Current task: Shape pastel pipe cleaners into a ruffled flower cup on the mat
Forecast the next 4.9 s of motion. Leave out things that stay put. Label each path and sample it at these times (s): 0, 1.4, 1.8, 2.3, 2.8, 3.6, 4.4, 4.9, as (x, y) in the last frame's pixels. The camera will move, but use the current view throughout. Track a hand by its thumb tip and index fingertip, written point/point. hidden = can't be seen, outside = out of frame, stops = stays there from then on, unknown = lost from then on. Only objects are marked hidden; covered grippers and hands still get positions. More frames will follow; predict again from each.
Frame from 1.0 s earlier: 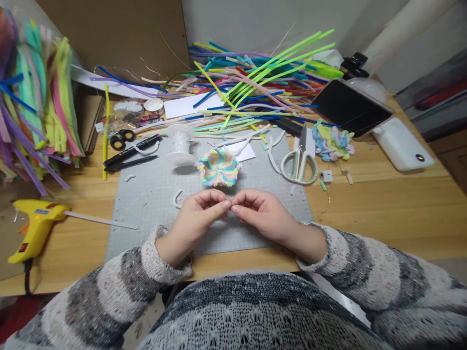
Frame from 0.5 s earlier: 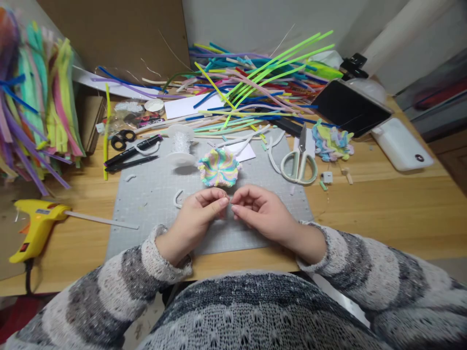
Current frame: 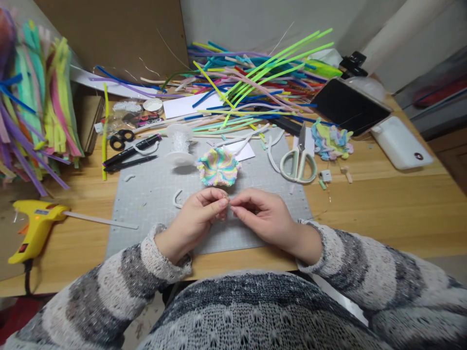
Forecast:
thin fairy-light wire: (229, 202) (231, 218) (232, 220) (232, 207) (234, 206) (232, 205) (230, 207) (230, 209)
left hand: (231, 201)/(227, 203) (236, 229)/(227, 232) (236, 227)/(228, 228) (233, 212)/(230, 211) stops
right hand: (233, 209)/(229, 210) (236, 219)/(228, 218) (237, 218)/(232, 221) (238, 210)/(236, 212) (240, 210)/(238, 211) (239, 210)/(236, 211) stops

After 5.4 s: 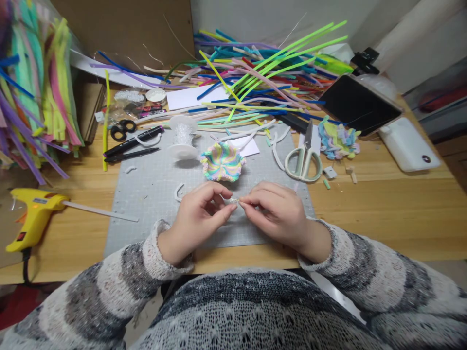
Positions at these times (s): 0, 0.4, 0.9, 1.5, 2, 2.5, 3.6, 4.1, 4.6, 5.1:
thin fairy-light wire: (235, 200) (237, 204) (236, 207) (237, 201) (235, 205) (235, 210) (236, 216) (238, 216) (237, 207) (238, 208)
left hand: (235, 206)/(231, 198) (235, 206)/(234, 205) (232, 206)/(230, 212) (233, 206)/(233, 206) (230, 208)/(227, 214) (236, 210)/(231, 214) (238, 221)/(234, 221) (238, 218)/(234, 218) (239, 211)/(233, 211) (239, 214)/(235, 214)
right hand: (244, 206)/(241, 208) (242, 207)/(239, 209) (241, 210)/(239, 211) (243, 205)/(243, 208) (240, 206)/(242, 209) (240, 209)/(237, 211) (241, 218)/(235, 218) (240, 216)/(239, 219) (241, 212)/(237, 212) (242, 211)/(239, 211)

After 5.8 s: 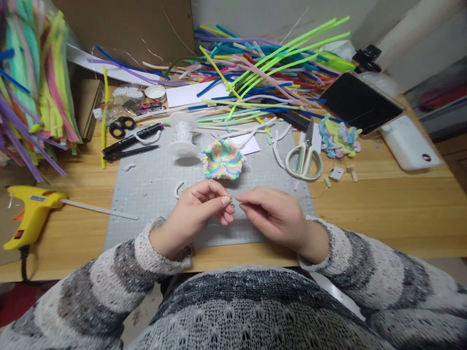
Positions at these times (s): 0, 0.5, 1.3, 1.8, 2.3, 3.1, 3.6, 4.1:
small white battery box: (336, 174) (336, 174) (322, 184) stops
right hand: (244, 209)/(235, 203) (239, 212)/(237, 212) (235, 203)/(236, 210) (236, 201)/(238, 208) (243, 207)/(241, 214) (240, 208)/(241, 215) (235, 206)/(235, 207) (239, 207)/(232, 204)

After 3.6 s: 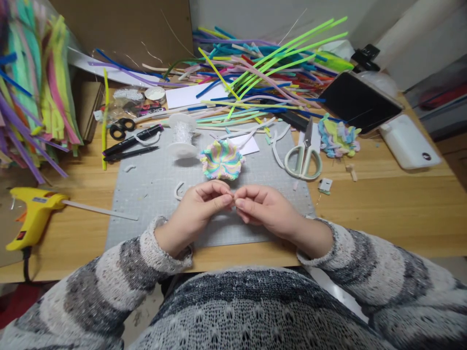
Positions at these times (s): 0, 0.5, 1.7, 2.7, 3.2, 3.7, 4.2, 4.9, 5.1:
thin fairy-light wire: (233, 198) (232, 200) (236, 213) (236, 198) stops
left hand: (233, 198)/(230, 198) (232, 193)/(229, 196) (239, 221)/(234, 219) (232, 203)/(228, 201) (231, 202)/(232, 203) (236, 204)/(232, 201) (238, 204)/(232, 203) stops
right hand: (234, 206)/(234, 207) (238, 207)/(231, 204) (241, 213)/(235, 215) (242, 200)/(245, 203) (242, 203)/(245, 207) stops

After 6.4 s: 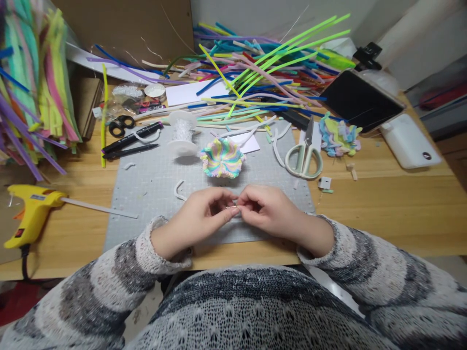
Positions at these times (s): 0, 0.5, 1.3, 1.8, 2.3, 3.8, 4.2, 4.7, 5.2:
small white battery box: (325, 183) (325, 183) (325, 183) (325, 183) (325, 183) (318, 204) (329, 207) (332, 210) (332, 210)
left hand: (237, 210)/(236, 210) (237, 216)/(232, 218) (236, 211)/(232, 212) (237, 211)/(231, 212) (233, 208)/(229, 212) (237, 202)/(234, 194) (237, 200)/(232, 200) (233, 200)/(232, 202) (234, 203)/(231, 199)

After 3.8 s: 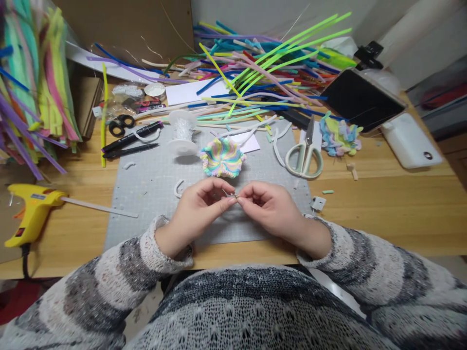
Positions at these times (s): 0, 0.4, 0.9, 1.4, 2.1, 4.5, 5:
small white battery box: (318, 204) (329, 207) (332, 210) stops
left hand: (237, 201)/(234, 194) (237, 199)/(232, 199) (233, 200)/(232, 202) (234, 203)/(232, 198) (222, 188)/(219, 193) (211, 242)/(210, 246) (246, 209)/(240, 194)

